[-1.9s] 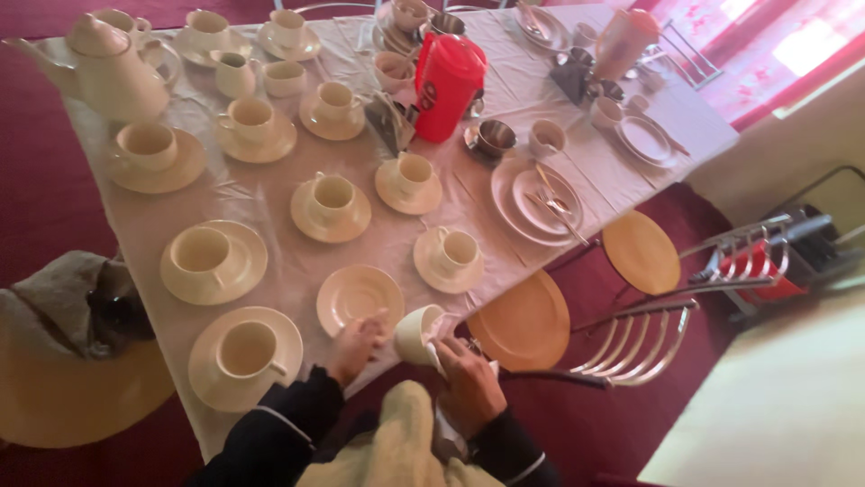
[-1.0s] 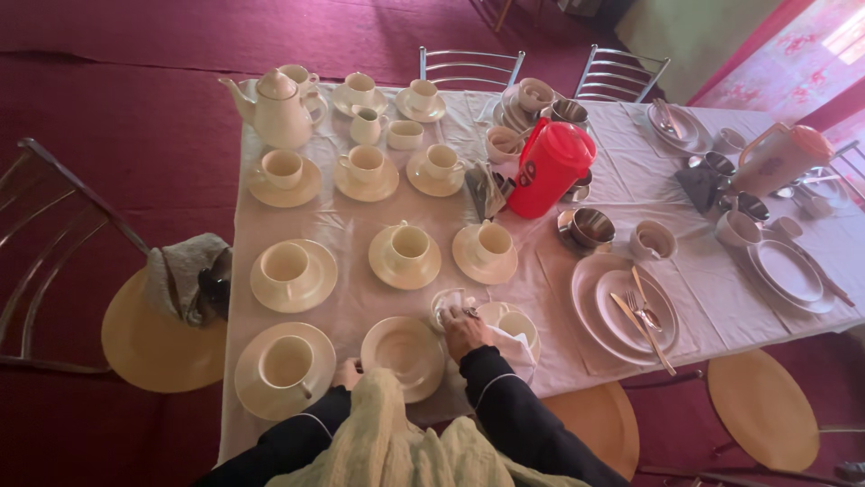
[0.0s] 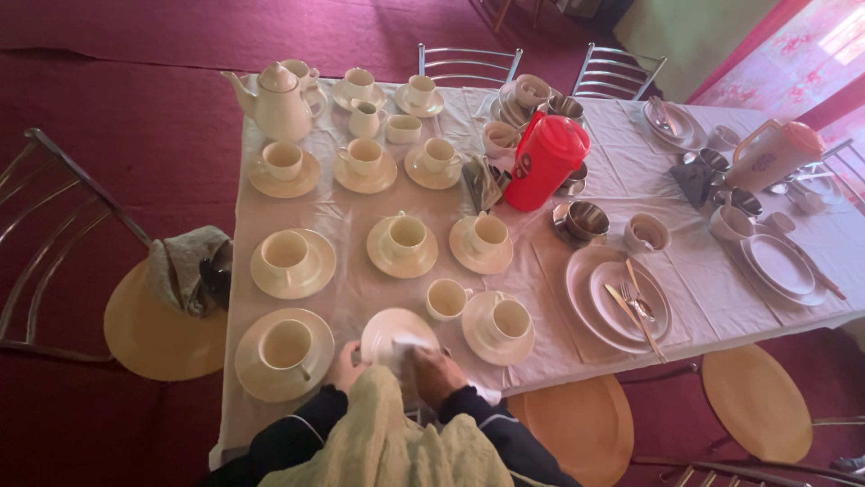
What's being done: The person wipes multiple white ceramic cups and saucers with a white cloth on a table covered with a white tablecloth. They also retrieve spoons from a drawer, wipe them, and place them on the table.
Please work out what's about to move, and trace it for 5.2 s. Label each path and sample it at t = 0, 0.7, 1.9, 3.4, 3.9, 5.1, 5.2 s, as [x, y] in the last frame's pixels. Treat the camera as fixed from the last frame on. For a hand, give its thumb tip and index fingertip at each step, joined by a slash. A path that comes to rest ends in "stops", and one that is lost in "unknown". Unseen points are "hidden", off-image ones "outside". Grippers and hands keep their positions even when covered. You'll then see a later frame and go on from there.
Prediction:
white cloth: [409, 357] [513, 352] [489, 372] [529, 271] [520, 290] [490, 407] [478, 395]
white ceramic cup: [446, 299] [447, 296] [402, 338] hidden hidden hidden hidden
white ceramic cup: [406, 237] [406, 237] [406, 237] [484, 291] [484, 300] [473, 334] [476, 312]
left hand: [376, 355]/[366, 337] [383, 330]/[373, 308] [376, 316]/[371, 303] [485, 300]/[497, 285] [478, 298]/[496, 280] [469, 276]/[481, 282] [464, 276]/[472, 277]
right hand: [414, 363]/[410, 351] [448, 315]/[451, 317] [413, 364]/[410, 344] [506, 302]/[504, 273] [502, 333]/[497, 289] [515, 356]/[497, 332] [500, 338]/[491, 322]

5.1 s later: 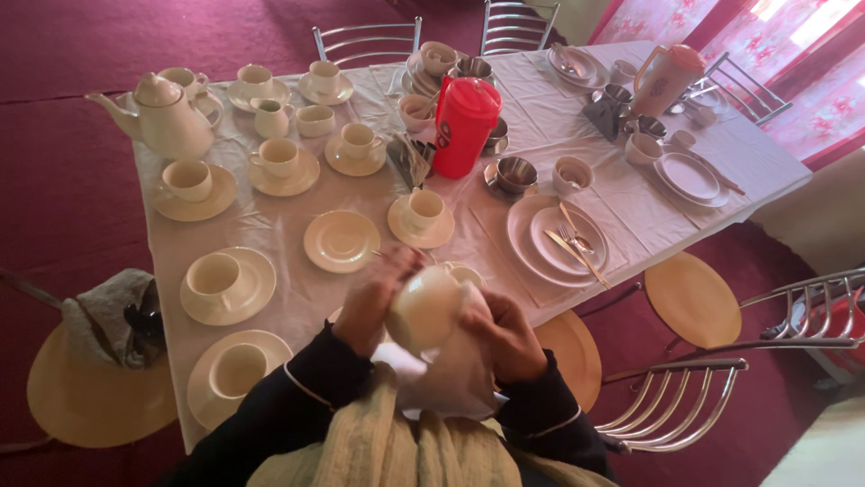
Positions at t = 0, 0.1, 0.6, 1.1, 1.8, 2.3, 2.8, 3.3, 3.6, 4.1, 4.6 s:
white cloth: [456, 372] [444, 364] [452, 311] [406, 343] [436, 289] [434, 289] [467, 335] [458, 247] [500, 275] [497, 275] [447, 334]
white ceramic cup: [424, 308] [423, 286] [402, 318] [396, 315] [407, 282] [402, 281] stops
white ceramic saucer: [342, 241] [342, 241] [342, 241] [342, 241] [344, 239] [342, 235] [345, 239] [410, 247] [446, 279] [458, 279] [437, 260]
left hand: [409, 253]/[422, 256] [403, 254]/[412, 254] [385, 275]/[407, 288] [378, 279]/[402, 286] [345, 255]/[342, 264] [341, 240]/[343, 253] [339, 250]/[331, 241] [388, 281]/[368, 235] [423, 311]/[411, 253] [429, 312]/[419, 255] [398, 276]/[391, 237]
right hand: [469, 319]/[448, 301] [452, 305]/[441, 293] [408, 357]/[396, 336] [388, 363]/[389, 345] [417, 302]/[407, 297] [415, 305]/[401, 291] [483, 314]/[470, 293] [461, 286]/[452, 252] [446, 290]/[437, 252] [450, 290]/[443, 257] [454, 327]/[442, 308]

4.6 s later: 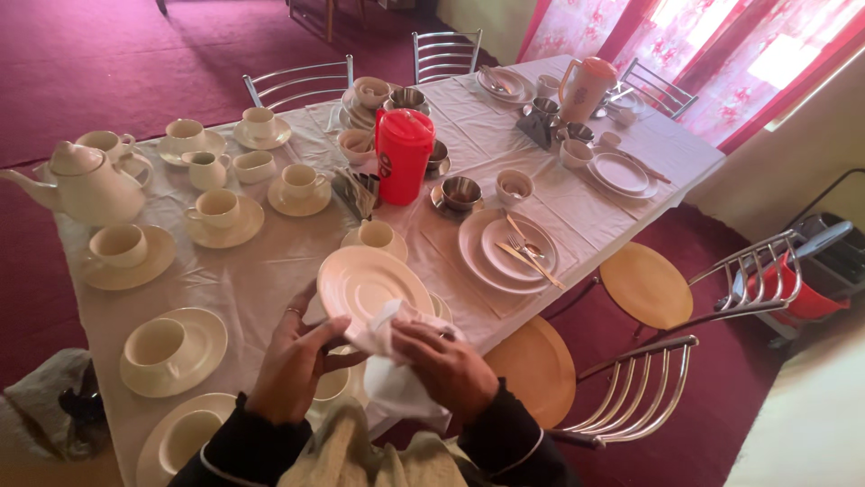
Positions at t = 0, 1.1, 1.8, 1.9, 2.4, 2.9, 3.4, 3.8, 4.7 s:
white cloth: [399, 368] [438, 315] [395, 337] [369, 328] [409, 341] [400, 352] [409, 333] [397, 324] [431, 352]
white ceramic cup: [354, 316] [354, 316] [354, 316] [354, 316] [354, 316] [354, 316] [356, 316] [348, 308] [293, 292]
white ceramic saucer: [374, 298] [395, 336] [361, 292] [364, 303] [283, 263] [286, 291] [286, 297] stops
left hand: [339, 320]/[330, 280] [356, 323]/[372, 316] [324, 310]/[336, 300] [331, 313]/[340, 300] [292, 281]/[297, 271] [300, 317]/[302, 313] [297, 330]/[302, 322] [355, 340]/[348, 281] [312, 306]/[280, 270]
right hand: [406, 360]/[390, 343] [393, 326]/[382, 308] [374, 351]/[347, 327] [380, 336]/[359, 310] [424, 297]/[413, 278] [378, 328]/[375, 304] [366, 335]/[365, 330] [361, 327]/[355, 321] [438, 299]/[444, 278]

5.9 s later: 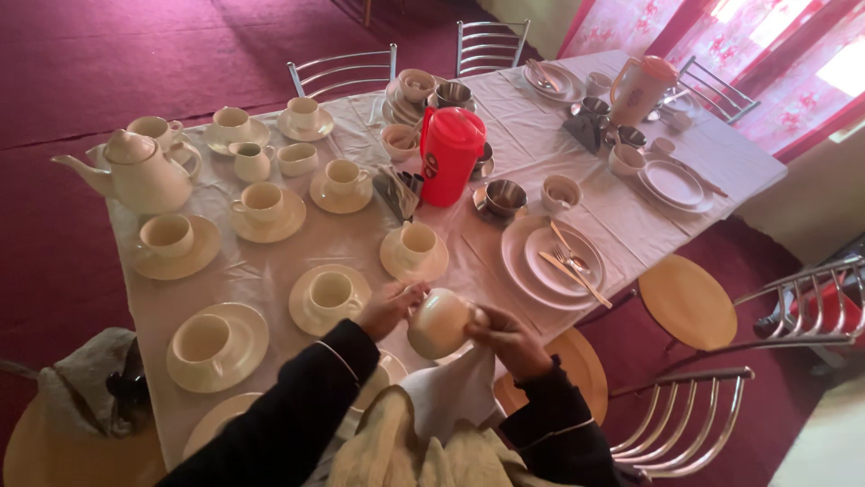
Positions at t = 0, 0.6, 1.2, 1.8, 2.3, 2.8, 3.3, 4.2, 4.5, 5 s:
white cloth: [453, 388] [452, 408] [426, 462] [558, 474] outside outside outside [478, 453] [524, 391] [555, 355]
white ceramic cup: [441, 323] [462, 349] [458, 396] [490, 439] outside outside [479, 480] [454, 379] [512, 324] [516, 316]
left hand: [419, 283]/[426, 293] [436, 359]/[451, 341] [417, 400]/[444, 379] [494, 450]/[503, 424] outside outside outside/[478, 443] [445, 355]/[461, 362] [463, 368]/[454, 348] [455, 367]/[453, 359]
right hand: [475, 326]/[463, 312] [506, 330]/[485, 314] [488, 404]/[470, 362] [508, 475]/[506, 435] outside outside outside [457, 421]/[457, 405] [512, 344]/[515, 343] [520, 334]/[516, 328]

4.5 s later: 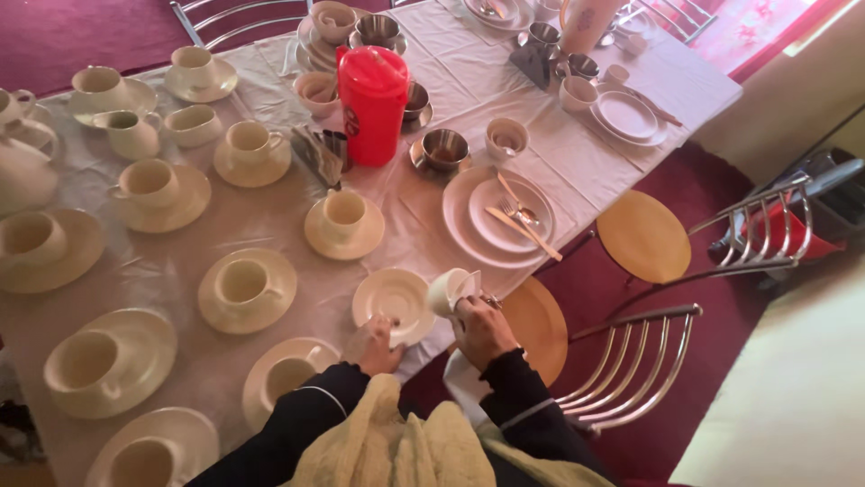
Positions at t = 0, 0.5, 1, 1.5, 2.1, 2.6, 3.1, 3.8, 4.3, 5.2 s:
white cloth: [466, 365] [505, 315] [477, 328] [405, 327] [382, 370] [447, 454] [466, 410] [405, 403] [424, 361] [416, 380]
white ceramic cup: [451, 294] [464, 278] stops
white ceramic saucer: [393, 306] [390, 310] [387, 271] [381, 354] [324, 348] [383, 416] [383, 366] [375, 354] [386, 380] [399, 325]
left hand: [408, 342]/[397, 321] [406, 337]/[404, 328] [383, 292]/[383, 286] [355, 353]/[366, 343] [301, 401]/[317, 379] [325, 431]/[340, 398] [315, 345]/[356, 343] [313, 345]/[331, 321] [333, 355]/[353, 340] [277, 367]/[289, 356]
right hand: [452, 316]/[455, 314] [467, 298]/[463, 291] [467, 282]/[464, 276] [359, 360]/[361, 333] [353, 407]/[351, 380] [454, 378]/[451, 371] [425, 423]/[419, 401] [399, 414]/[379, 389] [424, 369]/[421, 331] [430, 325]/[435, 331]

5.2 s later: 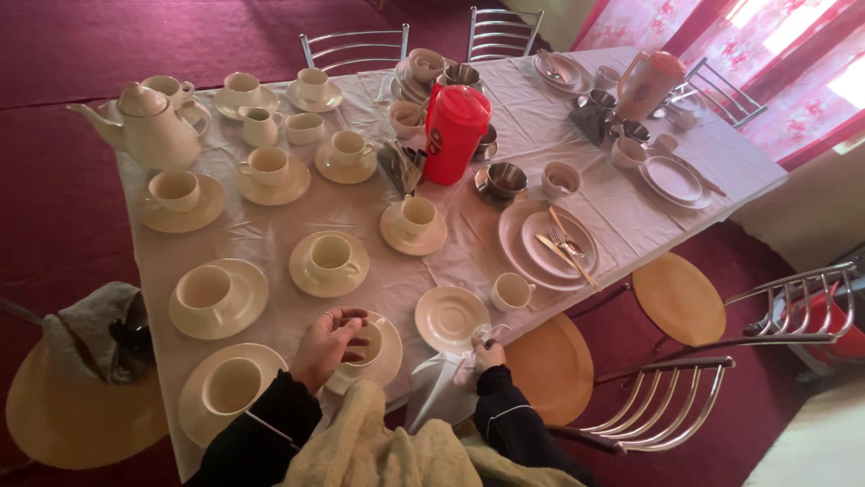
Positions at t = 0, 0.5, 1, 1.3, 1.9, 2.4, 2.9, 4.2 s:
white cloth: [450, 379] [500, 381] [521, 328] [498, 340] [498, 334] [511, 333] [478, 385] outside
white ceramic cup: [510, 292] [510, 292] [498, 294] [464, 306] [459, 312] stops
white ceramic cup: [416, 216] [416, 216] [416, 216] [416, 216] [411, 218] [440, 239] [463, 328] outside
left hand: [355, 321]/[363, 316] [378, 306]/[386, 304] [400, 257]/[399, 254] [406, 237]/[410, 226] [415, 230]/[414, 234] [436, 234]/[431, 227] [466, 343]/[477, 320] outside
right hand: [471, 330]/[474, 338] [512, 326]/[531, 308] [501, 322]/[503, 314] [478, 333]/[476, 333] [470, 338]/[464, 332] [541, 290]/[540, 273] [504, 322]/[498, 298] outside

